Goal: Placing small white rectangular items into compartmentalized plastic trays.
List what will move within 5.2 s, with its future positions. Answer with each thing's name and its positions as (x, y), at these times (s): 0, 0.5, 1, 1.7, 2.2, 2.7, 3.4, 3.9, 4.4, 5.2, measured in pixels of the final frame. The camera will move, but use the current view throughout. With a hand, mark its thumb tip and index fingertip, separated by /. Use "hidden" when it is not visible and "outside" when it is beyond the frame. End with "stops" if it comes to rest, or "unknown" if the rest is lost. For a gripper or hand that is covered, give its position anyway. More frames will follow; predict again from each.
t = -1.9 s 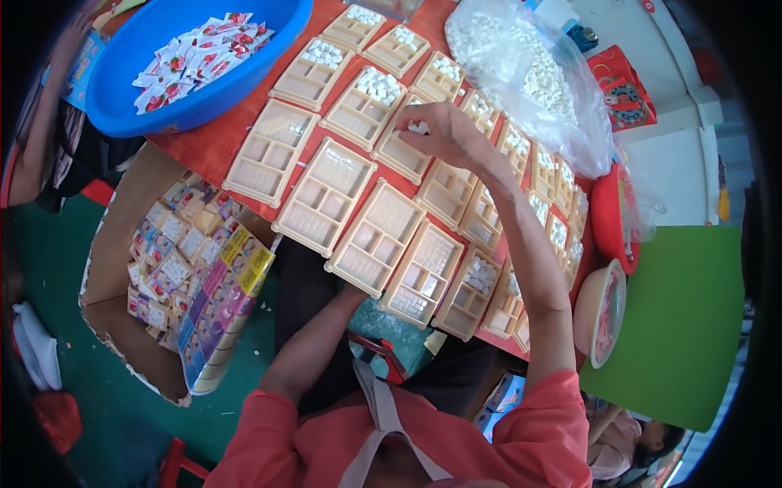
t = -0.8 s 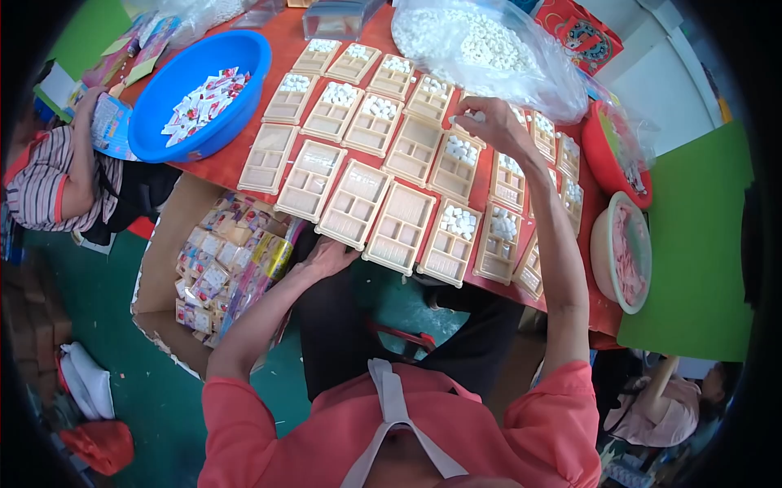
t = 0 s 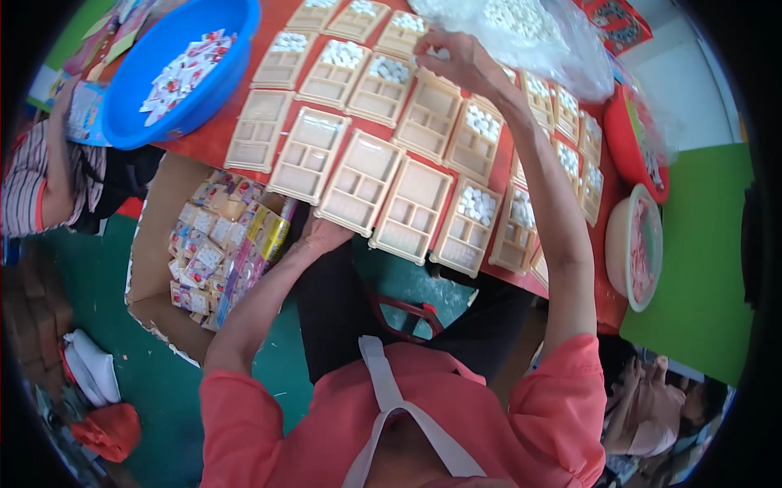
handful of small white pieces: (437, 54) (485, 77) (446, 82) (437, 103) stops
handful of small white pieces: hidden hidden hidden hidden hidden (549, 32) (442, 83) (449, 79) (439, 90) (421, 188)
left hand: (362, 220)/(365, 196) (358, 217)/(363, 191) (361, 217)/(364, 187) (353, 227)/(357, 207) (335, 216)/(350, 204) (339, 224)/(353, 205) (360, 213)/(360, 185) stops
right hand: (423, 58)/(422, 51) (466, 80)/(464, 74) (435, 92)/(437, 80) (506, 27)/(503, 23) (498, 18)/(498, 14) (535, 12)/(531, 10) (431, 88)/(429, 87) (431, 84)/(433, 81) (426, 97)/(430, 92) (422, 168)/(420, 155)

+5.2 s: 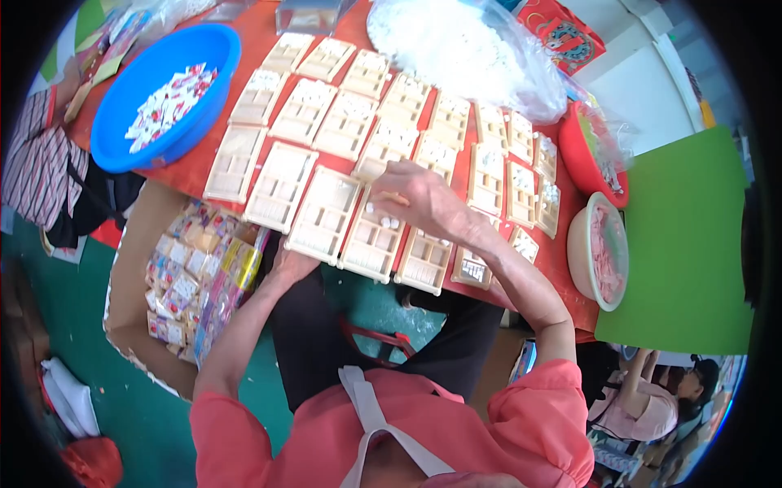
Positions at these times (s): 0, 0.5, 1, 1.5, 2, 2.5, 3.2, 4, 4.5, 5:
handful of small white pieces: hidden hidden hidden (457, 56) (347, 169) (343, 155) (312, 134) (298, 149) (295, 157) (295, 157)
left hand: (331, 241)/(330, 214) (304, 254)/(318, 240) (293, 279)/(303, 263) (332, 248)/(332, 227) (332, 239)/(328, 219) (330, 240)/(324, 224) (331, 241)/(326, 227) (332, 243)/(327, 231) (330, 242)/(328, 227) (333, 249)/(334, 228)
right hand: (385, 195)/(384, 184) (487, 58)/(494, 54) (461, 43)/(466, 35) (456, 41)/(446, 42) (331, 173)/(328, 168) (331, 136)/(329, 150) (302, 115)/(301, 126) (284, 109)/(284, 127) (307, 96)/(297, 119) (485, 59)/(491, 55)

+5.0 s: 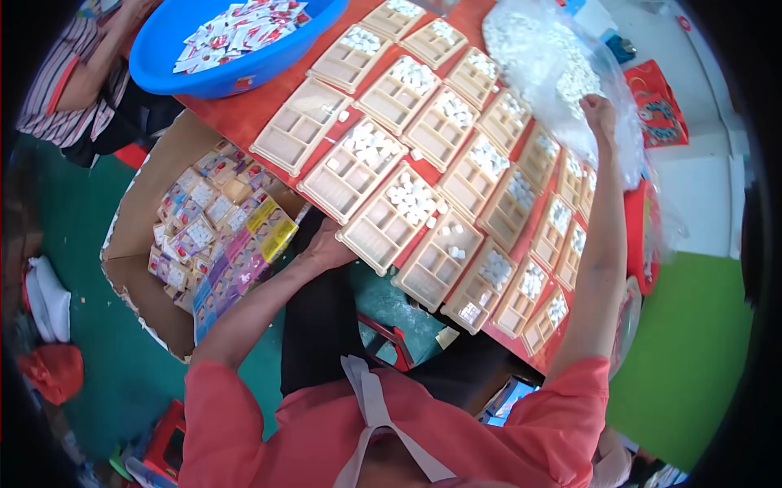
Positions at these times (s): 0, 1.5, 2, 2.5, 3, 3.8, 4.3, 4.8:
handful of small white pieces: hidden (308, 82) (299, 95) (304, 101) stops
right hand: (578, 99)/(583, 96) (312, 90)/(311, 77) (313, 92)/(318, 78) (327, 76)/(327, 71) (323, 75)/(325, 69) (315, 67)/(319, 66) (348, 107)/(351, 100) (418, 110)/(413, 103)

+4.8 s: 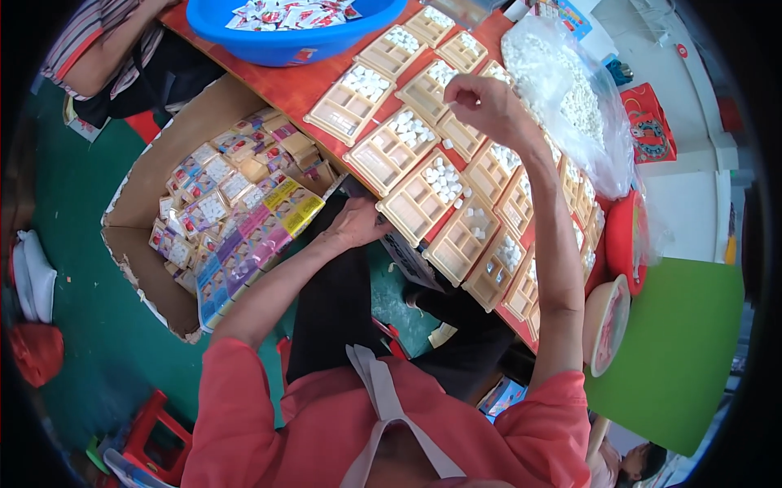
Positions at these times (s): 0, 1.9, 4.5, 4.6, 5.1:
left hand: (392, 223)/(390, 206) (387, 220)/(389, 203) (346, 229)/(360, 215) (364, 227)/(372, 215) (390, 214)/(404, 196)
right hand: (458, 109)/(454, 103) (471, 148)/(470, 142) (592, 97)/(589, 98) (608, 116)/(606, 113) (497, 229)/(496, 218)

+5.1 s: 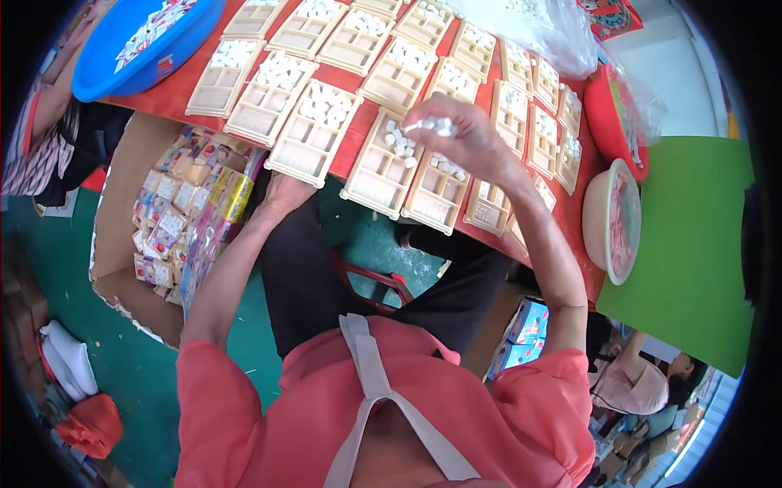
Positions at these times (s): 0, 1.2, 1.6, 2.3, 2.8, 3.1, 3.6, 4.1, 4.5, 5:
handful of small white pieces: (436, 126) (418, 133) (414, 129) (525, 123) (573, 185) (564, 170) (505, 146) (418, 179) (421, 134) (432, 126)
left hand: (321, 163)/(328, 140) (321, 164)/(322, 139) (320, 163)/(321, 138) (315, 165)/(319, 145) (319, 170)/(314, 148) (315, 173)/(312, 147) (319, 168)/(315, 149) (319, 164)/(321, 142) stops
right hand: (415, 135)/(409, 123) (405, 143)/(403, 125) (398, 137)/(398, 122) (499, 126)/(498, 124) (554, 177)/(555, 178) (543, 165)/(543, 168) (478, 148)/(479, 144) (405, 183)/(400, 171) (403, 134)/(403, 128) (412, 125)/(414, 119)

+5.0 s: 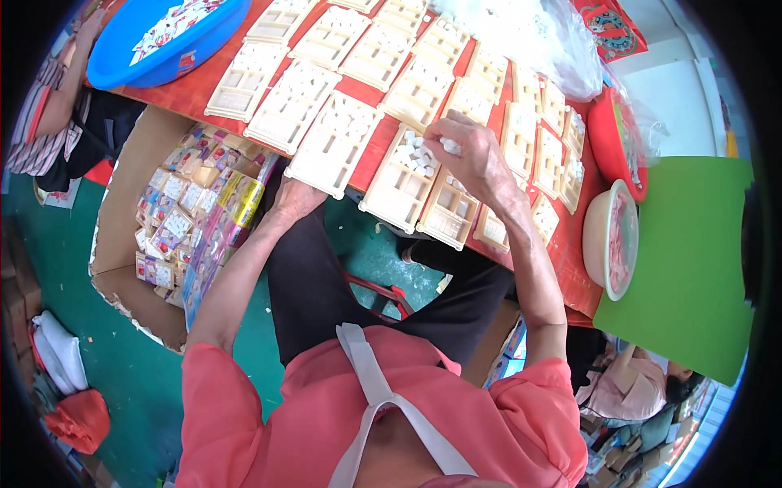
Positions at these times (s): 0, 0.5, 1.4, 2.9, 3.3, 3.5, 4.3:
handful of small white pieces: (450, 145) (424, 148) (529, 11) hidden hidden hidden hidden
left hand: (334, 173)/(337, 148) (333, 175)/(340, 151) (334, 187)/(336, 165) (334, 200)/(332, 178) (333, 204)/(327, 177) unknown
right hand: (431, 143)/(433, 137) (411, 147)/(411, 139) (507, 6)/(513, 10) outside (493, 14)/(496, 13) (486, 14)/(488, 12) outside

